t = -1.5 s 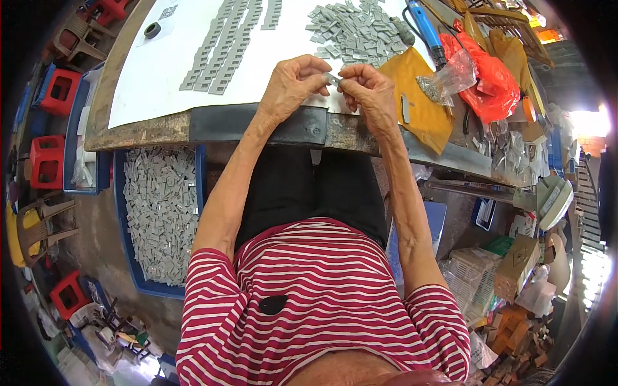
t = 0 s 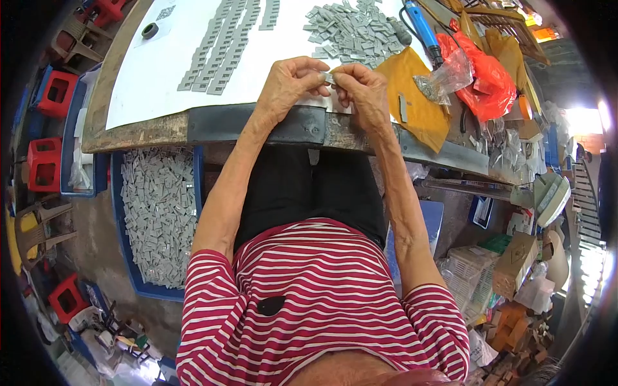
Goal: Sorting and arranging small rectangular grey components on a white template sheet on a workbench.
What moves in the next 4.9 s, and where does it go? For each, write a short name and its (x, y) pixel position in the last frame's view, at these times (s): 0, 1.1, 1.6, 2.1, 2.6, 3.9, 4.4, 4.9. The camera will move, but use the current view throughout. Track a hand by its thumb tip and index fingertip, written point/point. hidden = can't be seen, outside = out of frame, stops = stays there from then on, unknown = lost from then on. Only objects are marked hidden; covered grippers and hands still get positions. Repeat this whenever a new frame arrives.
small grey rectangular piece: (329, 78) (318, 65) (273, 41) (267, 39) (267, 34) stops
small grey rectangular piece: hidden hidden hidden hidden hidden (326, 59) (328, 84) (326, 93)
left hand: (324, 76)/(327, 70) (313, 68)/(311, 62) (269, 46)/(264, 40) (262, 41)/(264, 38) (258, 35)/(260, 31) (322, 59)/(322, 54) (324, 83)/(321, 81) (320, 94)/(316, 93)
right hand: (338, 75)/(333, 76) (352, 74)/(345, 73) (370, 107)/(363, 104) (374, 136)/(369, 131) (367, 160)/(363, 154) (415, 127)/(410, 122) (414, 101)/(414, 100) (405, 106)/(408, 101)

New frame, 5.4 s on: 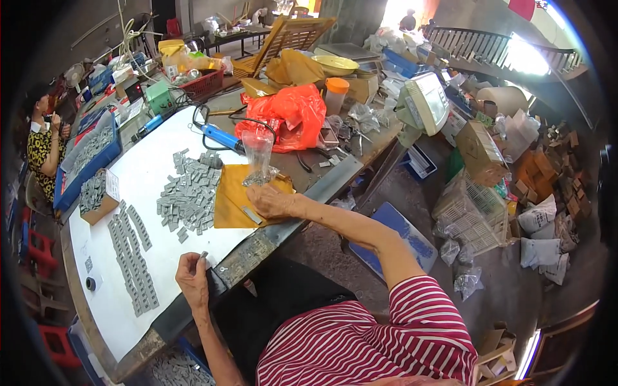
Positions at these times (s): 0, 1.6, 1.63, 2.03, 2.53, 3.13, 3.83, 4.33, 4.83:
right hand: (255, 202)/(254, 197) (212, 242)/(211, 241) (212, 243)/(211, 242) (211, 248)/(207, 246) (208, 250)/(203, 244) (201, 250)/(202, 249) (205, 245)/(205, 245) (207, 250)/(205, 247) (209, 254)/(208, 250)

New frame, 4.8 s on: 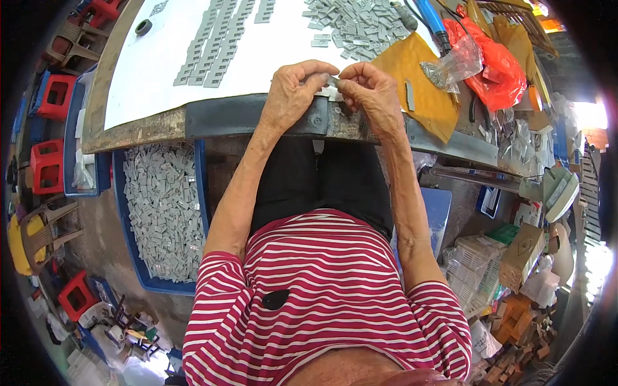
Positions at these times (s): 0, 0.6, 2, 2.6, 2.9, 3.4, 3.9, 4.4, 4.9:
small grey rectangular piece: (332, 81) (328, 81) (268, 35) (263, 26) stops
left hand: (327, 76)/(336, 73) (326, 77)/(333, 72) (265, 38)/(263, 32) (256, 28)/(258, 25) (259, 28)/(261, 25) (313, 45)/(307, 40) (310, 55)/(306, 49) stops
right hand: (340, 84)/(341, 79) (336, 81)/(336, 81) (339, 87)/(334, 83) (338, 89)/(334, 85) (337, 89)/(333, 84) (338, 90)/(333, 86) (372, 94)/(366, 92) (414, 80)/(415, 81) (409, 75)/(410, 72)

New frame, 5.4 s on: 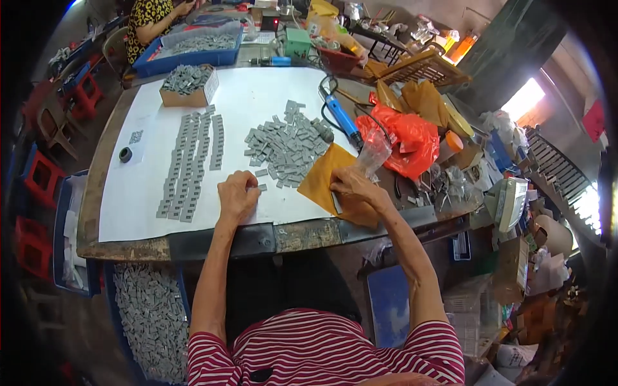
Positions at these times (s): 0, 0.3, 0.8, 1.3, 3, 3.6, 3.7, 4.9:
left hand: (256, 190)/(253, 186) (257, 190)/(253, 185) (258, 191)/(254, 185) (258, 192)/(255, 187) (293, 213)/(296, 212) (290, 219)/(290, 215) (287, 219)/(288, 217) (257, 190)/(256, 183)
right hand: (332, 186)/(334, 183) (333, 186)/(335, 182) (336, 185)/(337, 180) (339, 184)/(341, 179) (298, 211)/(300, 204) (293, 217)/(294, 209) (291, 218)/(292, 211) (299, 208)/(298, 206)

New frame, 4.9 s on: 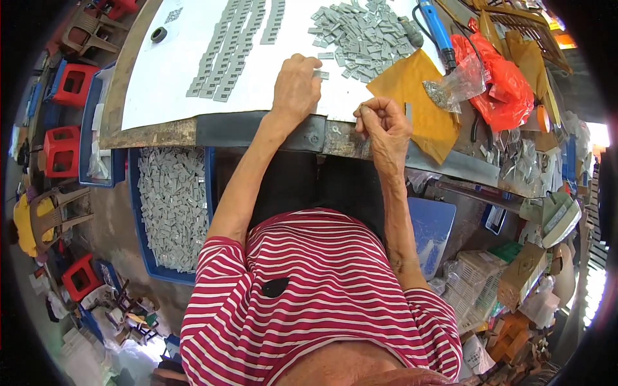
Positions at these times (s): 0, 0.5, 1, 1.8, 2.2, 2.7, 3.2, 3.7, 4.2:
small grey rectangular piece: (322, 75) (324, 82) (342, 112) (339, 128) (339, 129) (338, 130) (339, 127) (338, 127) (337, 114)
left hand: (316, 76)/(316, 67) (317, 79)/(318, 74) (332, 108)/(339, 102) (337, 118)/(341, 110) (341, 120)/(342, 111) (339, 118)/(340, 111) (338, 116)/(338, 110) (339, 116)/(339, 110) (332, 116)/(335, 104)
right hand: (363, 110)/(363, 107) (358, 106)/(355, 98) (351, 114)/(349, 105) (348, 127)/(347, 120) (348, 127)/(348, 124) (348, 124)/(345, 123) (350, 122)/(344, 118) (349, 120)/(344, 119) (349, 109)/(344, 109)

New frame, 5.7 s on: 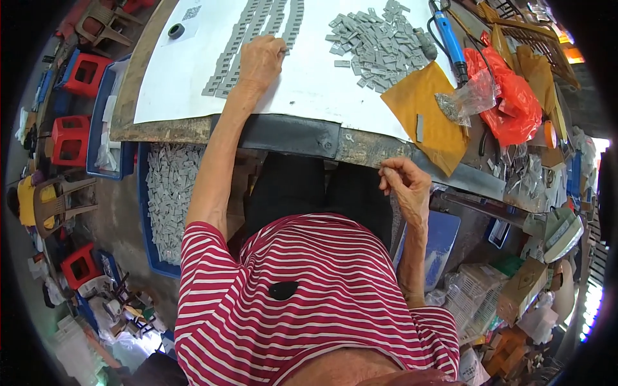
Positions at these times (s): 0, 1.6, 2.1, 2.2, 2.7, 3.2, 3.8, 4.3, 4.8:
small grey rectangular piece: (342, 64) (338, 89) (338, 89) (338, 88) (336, 87) (358, 105) hidden hidden hidden
left hand: (280, 52)/(282, 49) (331, 93)/(330, 85) (331, 92)/(331, 83) (331, 92)/(331, 83) (328, 89)/(329, 81) (350, 106)/(350, 102) (396, 159)/(405, 154) stops
right hand: (387, 170)/(383, 164) (425, 117)/(424, 115) (423, 115)/(423, 113) (424, 116)/(424, 113) (425, 116)/(426, 113) (431, 139)/(433, 135) (422, 146)/(425, 142) stops

